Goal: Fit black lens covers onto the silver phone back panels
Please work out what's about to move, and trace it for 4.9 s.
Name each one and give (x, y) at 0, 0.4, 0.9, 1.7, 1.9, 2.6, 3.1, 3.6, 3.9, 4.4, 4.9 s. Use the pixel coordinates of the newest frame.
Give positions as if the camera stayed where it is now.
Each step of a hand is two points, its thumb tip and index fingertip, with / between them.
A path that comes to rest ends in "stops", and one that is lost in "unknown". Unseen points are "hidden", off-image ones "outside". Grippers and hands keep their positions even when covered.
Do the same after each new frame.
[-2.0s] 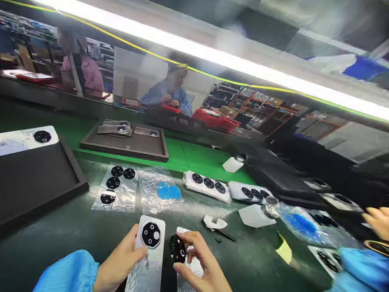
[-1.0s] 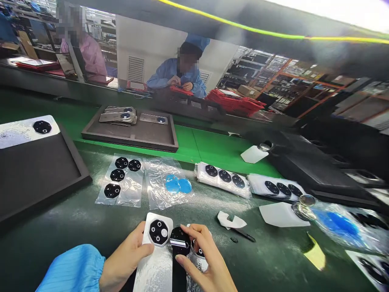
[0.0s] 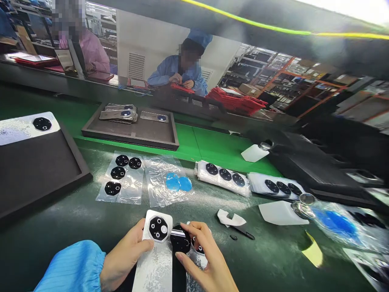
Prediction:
silver phone back panel: (154, 257) (155, 257) (157, 260) (157, 260) (157, 261) (156, 262) (156, 263) (152, 266) (150, 267) (149, 268) (145, 264)
black round lens cover: (181, 239) (180, 240) (164, 235) (164, 235) (163, 235) (164, 235) (163, 236) (161, 240) (160, 241) (158, 239) (154, 234)
left hand: (161, 245)/(165, 223) (161, 243)/(165, 224) (162, 252)/(166, 227) (161, 254)/(167, 229) (161, 254)/(167, 230) (163, 254)/(166, 232) (163, 253)/(168, 227) (156, 233)/(161, 227) (157, 233)/(162, 234) (156, 230)/(158, 239) (152, 225)/(155, 236)
right hand: (182, 247)/(179, 227) (182, 246)/(179, 227) (171, 248)/(166, 225) (166, 246)/(162, 225) (167, 247)/(162, 224) (167, 247)/(162, 223) (164, 250)/(162, 227) (159, 254)/(160, 229) (156, 254)/(160, 229) (153, 251)/(159, 229) (173, 232)/(172, 213)

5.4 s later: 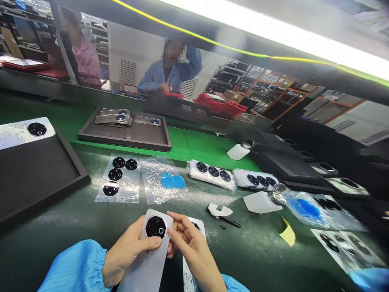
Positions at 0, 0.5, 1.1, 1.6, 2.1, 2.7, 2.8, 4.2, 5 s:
silver phone back panel: (148, 256) (145, 258) (142, 259) (146, 257) (150, 260) (146, 261) (145, 259) (135, 257) (131, 228)
black round lens cover: (156, 228) (155, 228) (153, 229) (155, 229) (156, 233) (153, 237) (152, 235) (152, 241) (157, 226)
left hand: (165, 237)/(164, 225) (164, 235)/(167, 229) (162, 234)/(164, 231) (161, 235)/(159, 227) (157, 222)/(160, 228) (157, 219)/(147, 228) (156, 217)/(147, 226) (162, 221)/(162, 226) (156, 228)/(166, 213)
right hand: (169, 226)/(165, 215) (167, 223)/(165, 216) (166, 224)/(164, 216) (159, 232)/(162, 236) (165, 225)/(168, 238) (160, 218)/(167, 236) (161, 219)/(165, 235) (160, 236)/(154, 233) (160, 224)/(165, 233)

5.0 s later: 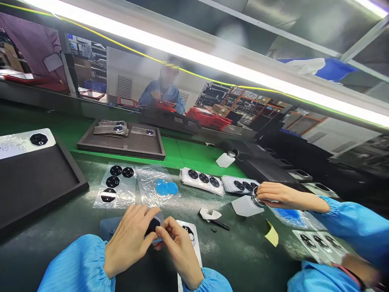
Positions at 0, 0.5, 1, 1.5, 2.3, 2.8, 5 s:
silver phone back panel: (129, 230) (136, 230) (135, 250) (145, 257) (146, 250) (145, 243) hidden
black round lens cover: (153, 228) (153, 225) (151, 223) (149, 231) (150, 220) (149, 217) hidden
left hand: (152, 230)/(161, 216) (154, 230)/(162, 212) (151, 210)/(150, 214) (153, 214)/(147, 221) (152, 221)/(150, 221) (146, 221)/(142, 224) unknown
right hand: (156, 225)/(160, 235) (159, 217)/(166, 232) (164, 208)/(158, 218) (153, 218)/(153, 224) (154, 225)/(153, 222) (153, 219)/(150, 216) (216, 246)/(205, 247)

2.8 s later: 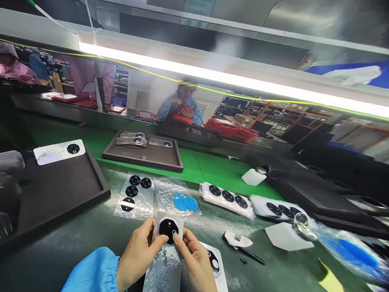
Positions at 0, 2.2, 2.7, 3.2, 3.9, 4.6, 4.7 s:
silver phone back panel: (165, 258) hidden hidden (63, 151) stops
black round lens cover: (168, 230) hidden hidden (76, 149) stops
silver phone back panel: (214, 281) (214, 281) outside (208, 287) (141, 265) (138, 265) (137, 265)
right hand: (174, 233)/(169, 229) (248, 279)/(233, 278) (220, 283)/(212, 238) (215, 289)/(216, 249) (147, 186)/(148, 181) (145, 182)/(146, 178) (145, 183)/(146, 178)

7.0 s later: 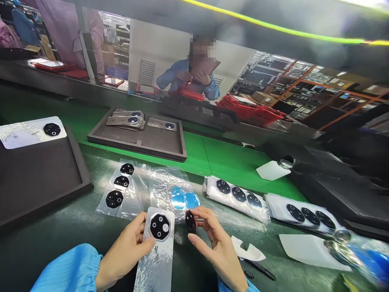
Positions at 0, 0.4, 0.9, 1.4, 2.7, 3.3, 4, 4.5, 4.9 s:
black round lens cover: (190, 222) (190, 222) (190, 221) (189, 222) (188, 221) (188, 222) (188, 221) (189, 223) (166, 236)
left hand: (159, 239)/(161, 218) (161, 240)/(163, 219) (163, 238)/(163, 220) (161, 238)/(162, 219) (162, 238)/(160, 218) (161, 237)/(159, 218) (161, 240)/(161, 220) (163, 240)/(163, 221) (162, 246)/(168, 232)
right hand: (191, 230)/(190, 213) (190, 230)/(189, 213) (190, 229)/(187, 213) (191, 230)/(188, 213) (189, 229)/(187, 213) (189, 230)/(186, 213) (190, 229)/(189, 212) (189, 230)/(188, 213) (170, 246)/(167, 224)

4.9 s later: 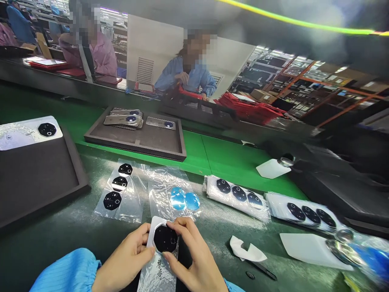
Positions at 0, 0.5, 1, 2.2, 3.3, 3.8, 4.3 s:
silver phone back panel: (159, 263) (158, 264) (158, 265) (150, 269) (146, 272) (144, 268) (142, 272)
black round lens cover: (165, 238) (165, 238) (164, 238) (160, 242) (160, 244) (156, 237) (156, 239)
left hand: (162, 248)/(168, 234) (160, 248)/(168, 232) (160, 249)/(168, 231) (153, 239)/(154, 232) (156, 236)/(156, 239) (154, 227)/(155, 235) (165, 249)/(161, 231)
right hand: (170, 248)/(166, 226) (170, 251)/(164, 227) (171, 250)/(164, 227) (161, 250)/(158, 228) (155, 253)/(159, 229) (170, 231)/(164, 222) (172, 233)/(165, 224)

